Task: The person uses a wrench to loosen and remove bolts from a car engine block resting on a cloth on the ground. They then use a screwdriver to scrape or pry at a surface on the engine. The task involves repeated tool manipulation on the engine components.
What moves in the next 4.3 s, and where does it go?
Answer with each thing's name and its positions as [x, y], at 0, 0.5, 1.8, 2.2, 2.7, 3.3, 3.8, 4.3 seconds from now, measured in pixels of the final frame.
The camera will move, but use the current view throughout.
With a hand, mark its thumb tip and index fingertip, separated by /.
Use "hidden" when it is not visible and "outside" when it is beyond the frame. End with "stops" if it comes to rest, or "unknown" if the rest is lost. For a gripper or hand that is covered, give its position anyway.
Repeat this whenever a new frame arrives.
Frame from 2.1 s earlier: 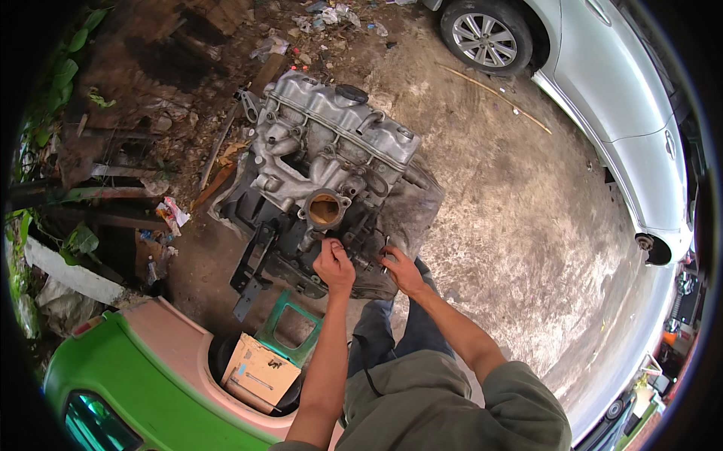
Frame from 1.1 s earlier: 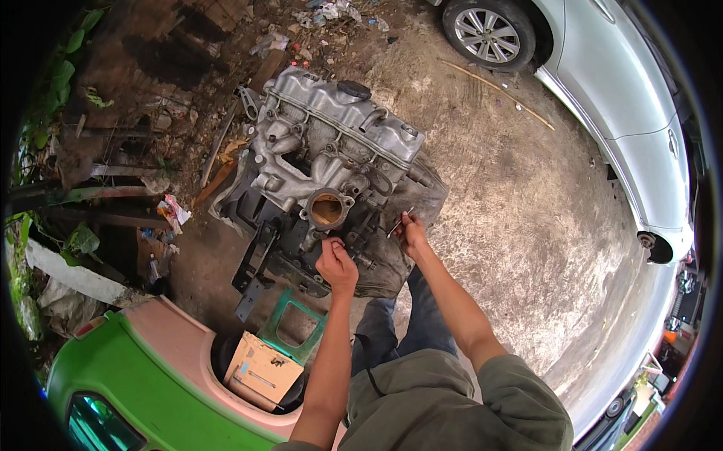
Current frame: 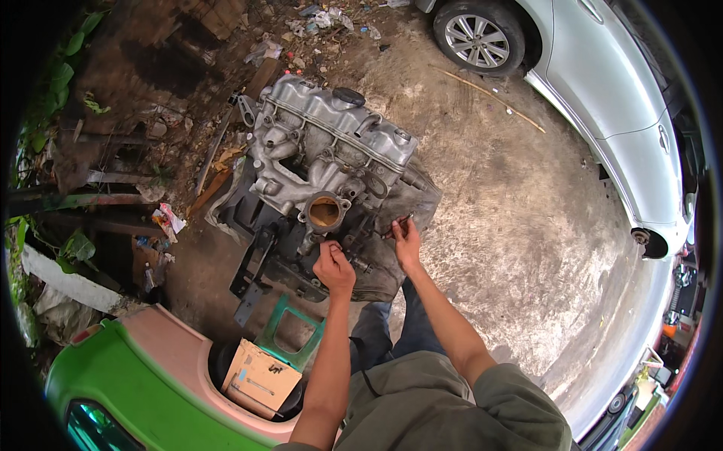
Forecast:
small metal wrench: [398, 225] [398, 252] [398, 225] [382, 261] [402, 234] [397, 224] [391, 232] [398, 252]
right hand: [393, 224]/[394, 222] [396, 251]/[395, 250] [406, 211]/[397, 219] [384, 269]/[379, 260] [411, 220]/[405, 226] [404, 211]/[398, 217] [388, 236]/[386, 237] [398, 251]/[395, 252]

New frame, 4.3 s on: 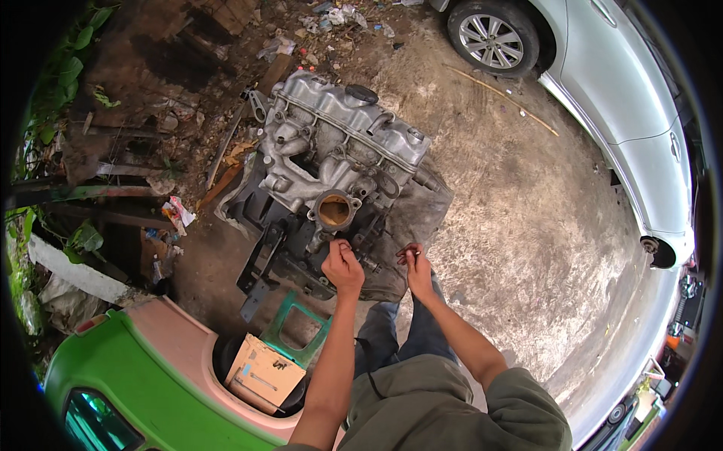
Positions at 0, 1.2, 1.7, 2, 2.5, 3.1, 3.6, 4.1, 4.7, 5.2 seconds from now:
small metal wrench: [408, 253] [409, 221] [390, 264] [419, 242] [408, 225] [408, 224] [399, 270] [411, 224] [411, 227] [411, 262]
right hand: [408, 251]/[404, 252] [409, 217]/[404, 222] [397, 271]/[389, 262] [419, 235]/[415, 239] [416, 211]/[410, 216] [413, 215]/[406, 219] [400, 273]/[398, 267] [419, 214]/[413, 220] [407, 223]/[407, 225] [405, 264]/[412, 258]

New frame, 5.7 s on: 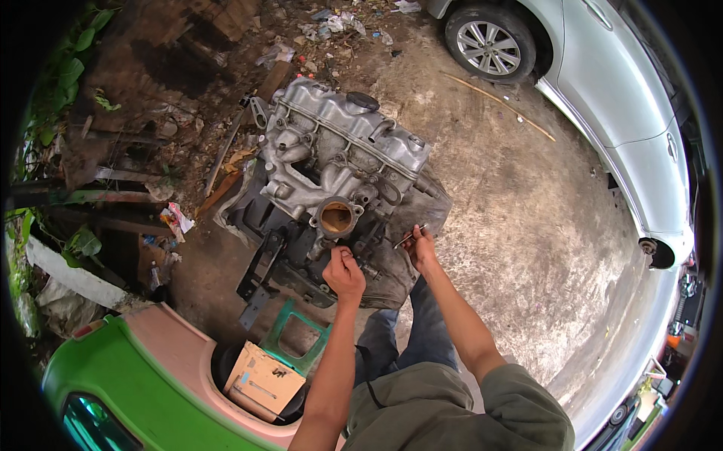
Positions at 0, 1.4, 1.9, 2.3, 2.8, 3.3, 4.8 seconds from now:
small metal wrench: [409, 237] [417, 254] [409, 231] [407, 233] [392, 262] [413, 241] [405, 234]
right hand: [416, 224]/[412, 227] [417, 250]/[415, 252] [415, 216]/[409, 223] [416, 218]/[408, 227] [395, 273]/[387, 267] [420, 230]/[414, 235] [409, 224]/[403, 228]

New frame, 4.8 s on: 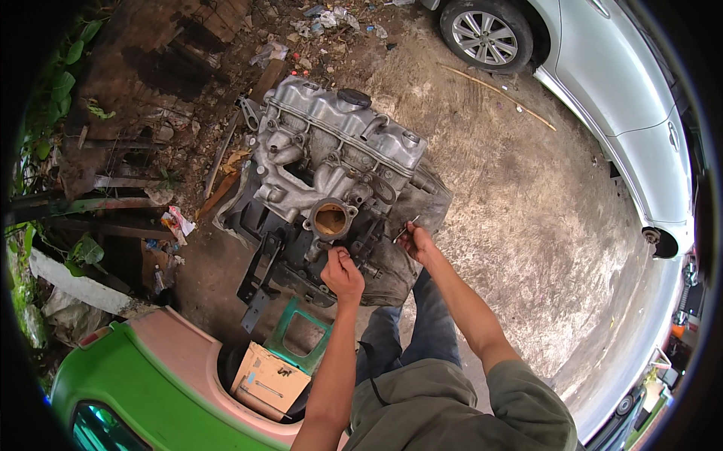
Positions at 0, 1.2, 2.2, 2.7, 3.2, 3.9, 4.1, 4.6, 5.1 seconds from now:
small metal wrench: [406, 230] [412, 230] [406, 255] [410, 229] [409, 228] [412, 259] [412, 245] [409, 230] [408, 226]
right hand: [409, 220]/[403, 224] [414, 219]/[411, 223] [404, 266]/[403, 260] [414, 217]/[408, 225] [412, 218]/[406, 224] [412, 260]/[412, 259] [416, 237]/[414, 239] [415, 219]/[410, 225] [410, 218]/[405, 222]

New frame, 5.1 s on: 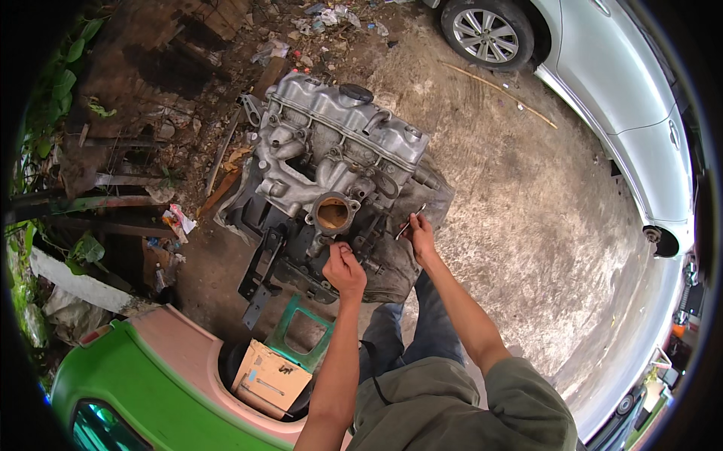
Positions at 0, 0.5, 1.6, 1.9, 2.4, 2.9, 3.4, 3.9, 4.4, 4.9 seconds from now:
small metal wrench: [410, 222] [399, 260] [412, 224] [403, 251] [415, 253] [411, 227] stops
right hand: [412, 214]/[407, 218] [400, 276]/[393, 268] [415, 216]/[412, 216] [400, 255]/[399, 249] [413, 256]/[413, 254] [417, 215]/[411, 223] [411, 213]/[406, 221] [415, 220]/[408, 227] stops

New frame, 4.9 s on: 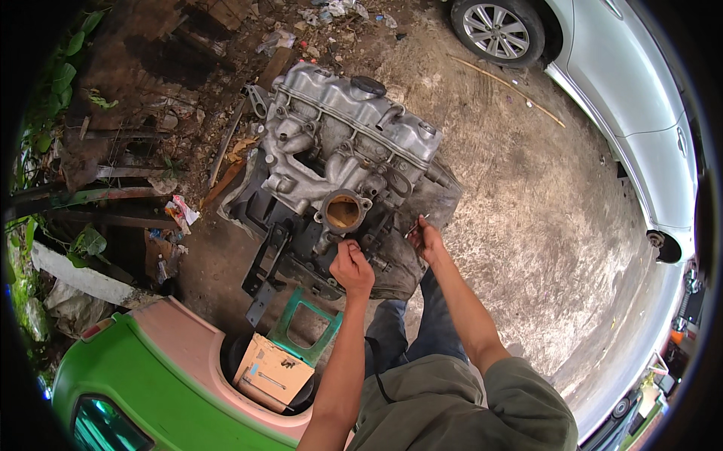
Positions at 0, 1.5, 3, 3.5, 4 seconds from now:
small metal wrench: [417, 225] [422, 229] [452, 324] [454, 384] [397, 413]
small dark bolt: hidden hidden [438, 326] [438, 387] [350, 419]
left hand: [350, 244]/[355, 245] [351, 244]/[355, 244] [422, 341]/[422, 326] [435, 392]/[434, 383] [348, 421]/[345, 413]
right hand: [420, 215]/[416, 221] [419, 227]/[423, 228] [443, 336]/[445, 324] [444, 395]/[445, 383] [390, 419]/[385, 412]

